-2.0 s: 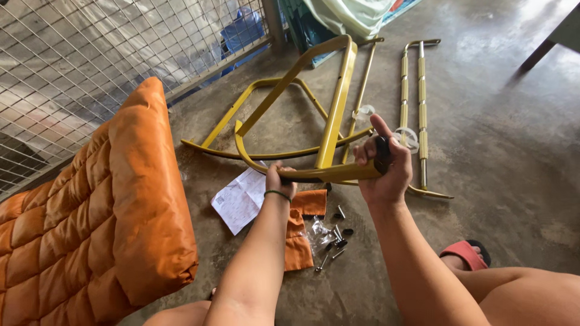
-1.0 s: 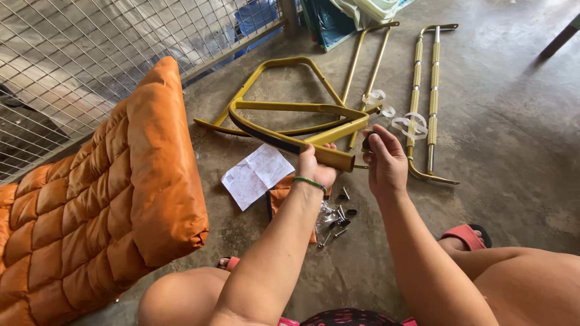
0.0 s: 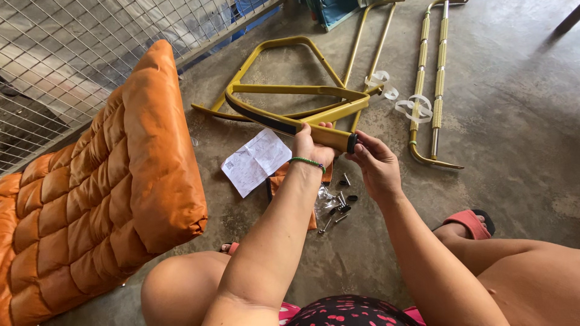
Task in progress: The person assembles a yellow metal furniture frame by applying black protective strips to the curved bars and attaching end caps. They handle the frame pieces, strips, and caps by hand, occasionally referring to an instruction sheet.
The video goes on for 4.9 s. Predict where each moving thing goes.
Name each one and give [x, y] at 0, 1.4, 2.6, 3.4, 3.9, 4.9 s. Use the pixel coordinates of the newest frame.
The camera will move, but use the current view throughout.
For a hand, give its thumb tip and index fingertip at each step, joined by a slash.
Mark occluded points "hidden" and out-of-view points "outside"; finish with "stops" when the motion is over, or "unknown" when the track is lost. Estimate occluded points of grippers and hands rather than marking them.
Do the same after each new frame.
yellow metal rocker side frame: [266, 118] [258, 112] stops
left hand: [302, 124]/[318, 124] [361, 123]/[338, 123] [362, 130]/[340, 124] [356, 146]/[336, 135] [356, 159]/[336, 125] [361, 138]/[339, 129]
right hand: [360, 148]/[358, 133] [355, 134]/[337, 125] [358, 139]/[335, 129] [354, 146]/[335, 141] [356, 147]/[337, 134] [360, 142]/[341, 134]

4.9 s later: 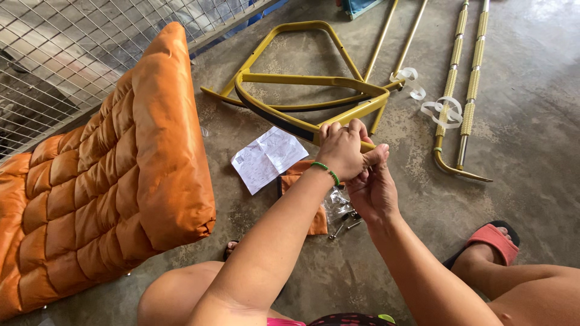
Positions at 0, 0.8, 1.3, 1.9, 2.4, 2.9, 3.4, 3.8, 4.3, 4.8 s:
yellow metal rocker side frame: [275, 117] [276, 118] [275, 108] [271, 110] [272, 109] [274, 112] [271, 110] [270, 109] [274, 119] [297, 127]
black plastic end cap: hidden [376, 157] [376, 142] [379, 142] [382, 139] [383, 144] [381, 136] [390, 140] [399, 145] [451, 140]
left hand: [388, 150]/[363, 136] [360, 121]/[357, 135] [358, 106]/[357, 127] [361, 105]/[354, 127] [362, 101]/[357, 123] [363, 108]/[361, 126] [363, 101]/[360, 118] [363, 98]/[358, 117] [380, 111]/[371, 114] [264, 120]/[260, 132]
right hand: [386, 153]/[365, 142] [391, 146]/[358, 132] [392, 133]/[359, 126] [518, 81]/[547, 46] [504, 88]/[510, 50] [460, 84]/[455, 50] [422, 80]/[431, 49] [408, 84]/[428, 53] [321, 136]/[324, 128] [364, 120]/[365, 126]

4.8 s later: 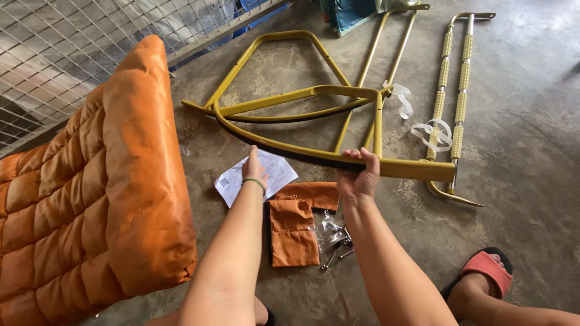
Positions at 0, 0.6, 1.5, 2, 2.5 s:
yellow metal rocker side frame: [290, 152] [349, 165] [356, 154] [354, 113] [375, 112]
black plastic end cap: [455, 172] [519, 104] hidden hidden hidden
left hand: [254, 143]/[249, 154] [273, 164]/[271, 166] [267, 178]/[271, 181] [304, 160]/[299, 155] [320, 157]/[328, 143]
right hand: [364, 149]/[364, 156] [433, 131]/[431, 135] [388, 123]/[408, 115] [334, 125]/[343, 119] [362, 192]/[358, 196]

